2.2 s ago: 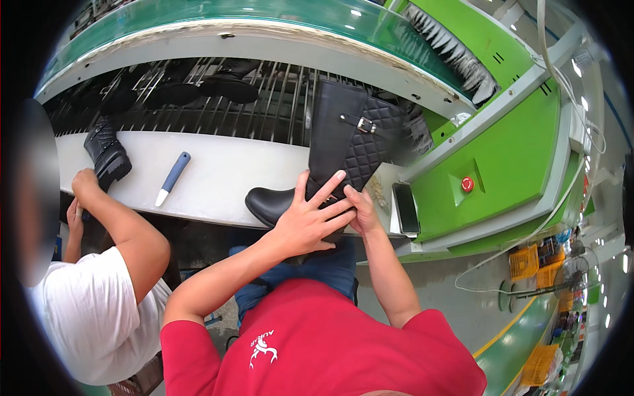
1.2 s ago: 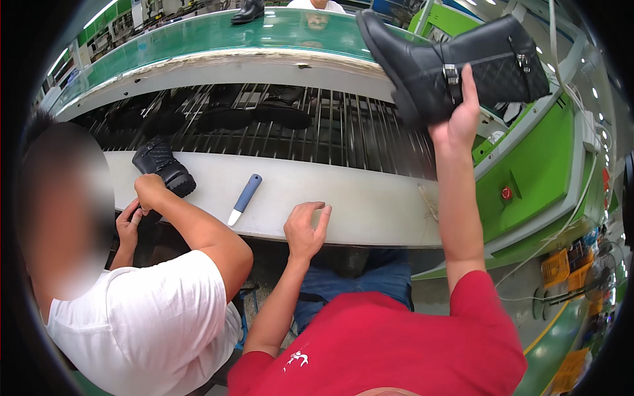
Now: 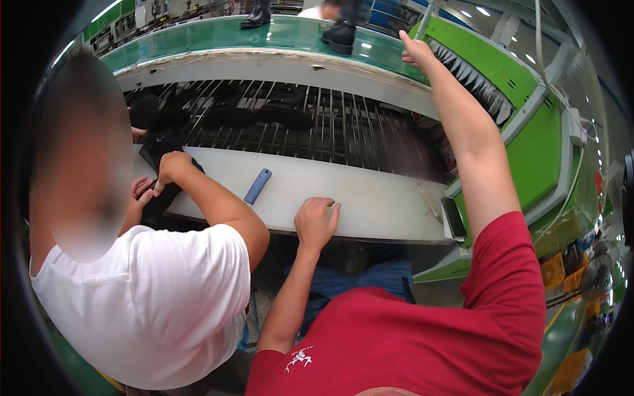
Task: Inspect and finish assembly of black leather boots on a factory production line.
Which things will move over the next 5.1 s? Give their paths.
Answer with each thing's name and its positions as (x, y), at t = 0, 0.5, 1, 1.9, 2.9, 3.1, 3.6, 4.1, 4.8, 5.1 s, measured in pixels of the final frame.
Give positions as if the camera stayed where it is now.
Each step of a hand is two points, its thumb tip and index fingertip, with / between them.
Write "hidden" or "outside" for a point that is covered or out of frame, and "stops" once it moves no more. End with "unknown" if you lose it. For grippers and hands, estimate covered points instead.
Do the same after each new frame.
black quilted leather boot: hidden hidden hidden (429, 130) (410, 151) (401, 152) (422, 127) (429, 161) (394, 167) (400, 198)
left hand: (336, 206)/(331, 204) (328, 207)/(324, 206) (362, 185)/(357, 185) (412, 185)/(411, 184) (413, 179)/(406, 154) (416, 162)/(405, 133) (396, 105)/(391, 108) (425, 166)/(423, 154) (412, 160)/(410, 154) (447, 218)/(440, 193)
right hand: (396, 29)/(404, 41) (416, 62)/(424, 68) (408, 73)/(413, 75) (417, 92)/(416, 83) (409, 124)/(412, 117) (406, 128)/(406, 134) (436, 110)/(420, 126) (433, 142)/(422, 164) (395, 200)/(396, 210) (401, 210)/(400, 212)

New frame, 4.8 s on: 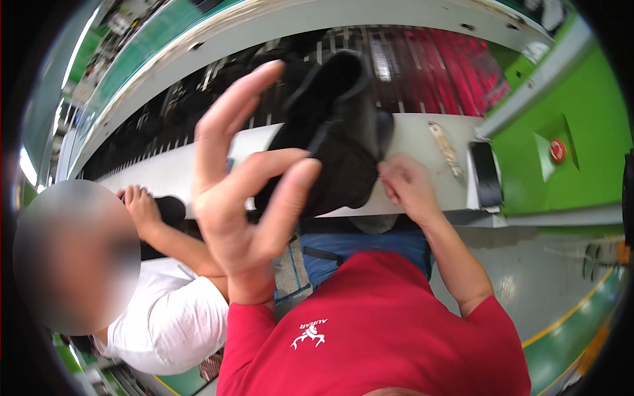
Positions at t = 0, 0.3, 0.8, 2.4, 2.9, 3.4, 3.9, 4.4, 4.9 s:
black quilted leather boot: (332, 144) (363, 180) (364, 181) (423, 142) (418, 127) (387, 143) (387, 143) (387, 143) (416, 127)
black rubber sole: hidden hidden hidden hidden hidden hidden (214, 196) (246, 187) (289, 166)
left hand: (304, 167)/(300, 153) (378, 273)/(371, 225) (381, 281)/(383, 253) (401, 185)/(383, 149) (412, 169)/(380, 133) (267, 143)/(290, 115) (214, 141)/(217, 144) (201, 124)/(239, 133) (246, 122)/(271, 124)
right hand: (379, 165)/(383, 178) (394, 174)/(396, 176) (391, 146)/(438, 82) outside unknown

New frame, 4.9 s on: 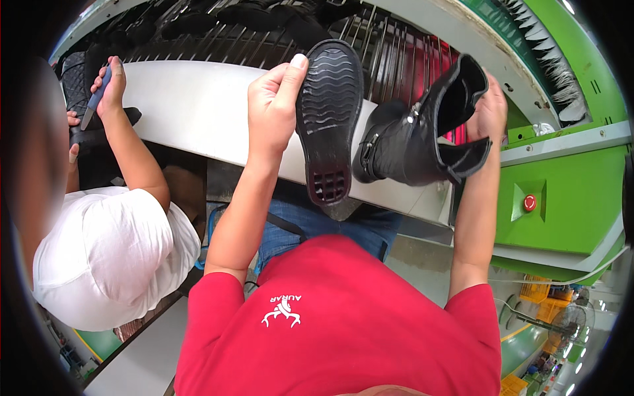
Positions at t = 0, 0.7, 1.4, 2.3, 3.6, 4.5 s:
black quilted leather boot: (416, 139) (432, 210) (393, 238) (371, 242) (437, 242) (391, 261)
black rubber sole: (328, 121) (328, 133) (334, 140) (377, 110) (315, 140) (381, 133)
left hand: (301, 57)/(322, 73) (306, 83)/(317, 103) (341, 87)/(329, 74) (412, 128)/(423, 115) (327, 97)/(314, 79) (397, 106)/(403, 85)
right hand: (479, 73)/(472, 68) (411, 78)/(409, 80) (408, 121)/(419, 105) (422, 141)/(404, 119) (438, 177)/(396, 192) (424, 190)/(364, 180)

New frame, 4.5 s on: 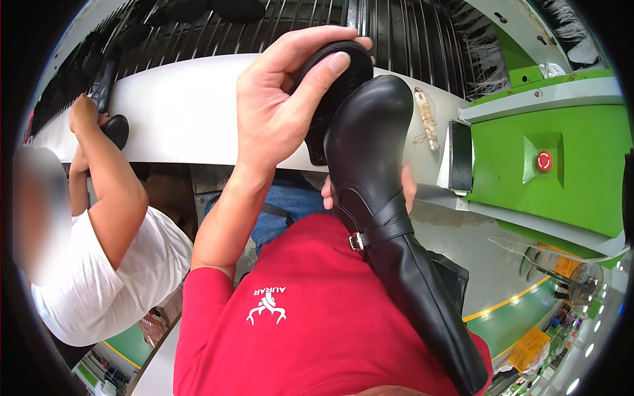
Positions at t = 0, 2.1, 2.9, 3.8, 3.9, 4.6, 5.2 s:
black quilted leather boot: (388, 233) (369, 229) (367, 231) (377, 236) (377, 236) (373, 254) (371, 258)
black rubber sole: (327, 99) (312, 78) (310, 77) (315, 100) (314, 100) (313, 108) (315, 118)
left hand: (342, 59)/(348, 31) (351, 113)/(340, 50) (347, 115)/(333, 49) (367, 131)/(359, 63) (368, 133)/(361, 64) (360, 163)/(338, 80) (343, 182)/(313, 92)
right hand: (411, 154)/(335, 153) (387, 158)/(320, 151) (386, 160)/(318, 149) (404, 167)/(331, 158) (407, 168)/(332, 159) (387, 191)/(319, 150) (370, 201)/(315, 172)

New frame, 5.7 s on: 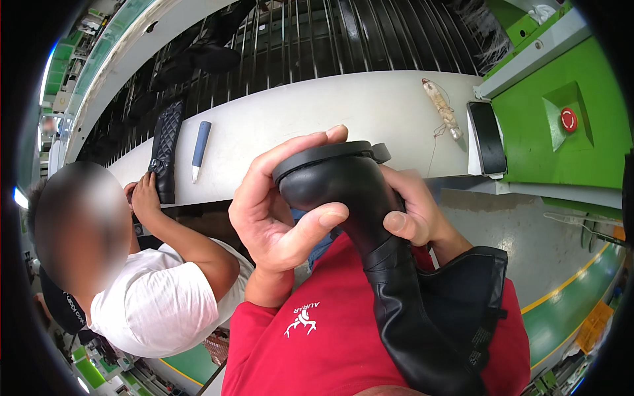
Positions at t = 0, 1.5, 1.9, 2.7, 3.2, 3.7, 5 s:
black quilted leather boot: (391, 267) (414, 230) (413, 214) (431, 145) (422, 139) (419, 120) (410, 118)
black rubber sole: (332, 151) (275, 132) (273, 122) (301, 153) (301, 148) (319, 137) (320, 138)
left hand: (348, 210)/(305, 126) (331, 145)/(291, 102) (323, 134)/(285, 95) (308, 169)/(286, 143) (303, 155)/(287, 135) (324, 135)/(303, 114) (306, 131)/(302, 115)
right hand: (382, 220)/(357, 182) (401, 186)/(417, 151) (395, 197)/(409, 142) (407, 179)/(414, 138) (407, 172)/(409, 135) (410, 141)/(388, 123) (398, 138)/(384, 120)

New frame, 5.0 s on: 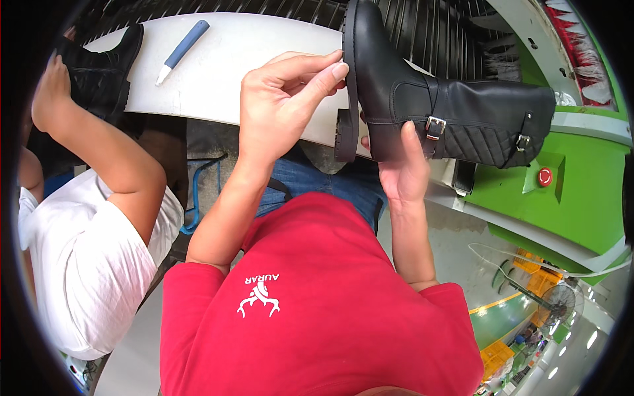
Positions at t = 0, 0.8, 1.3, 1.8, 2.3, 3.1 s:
black quilted leather boot: (436, 111) (440, 117) (422, 134) (410, 143) (410, 135) (393, 85)
black rubber sole: (349, 84) (345, 97) (310, 140) (282, 161) (287, 156) (357, 162)
left hand: (340, 70)/(340, 53) (325, 78)/(316, 51) (317, 148)/(319, 39) (253, 126)/(309, 41) (284, 152)/(301, 38) (379, 199)/(395, 87)
right hand: (408, 122)/(396, 101) (418, 141)/(401, 116) (406, 177)/(391, 143) (382, 188)/(391, 143) (386, 184)/(391, 145) (366, 117)/(382, 83)

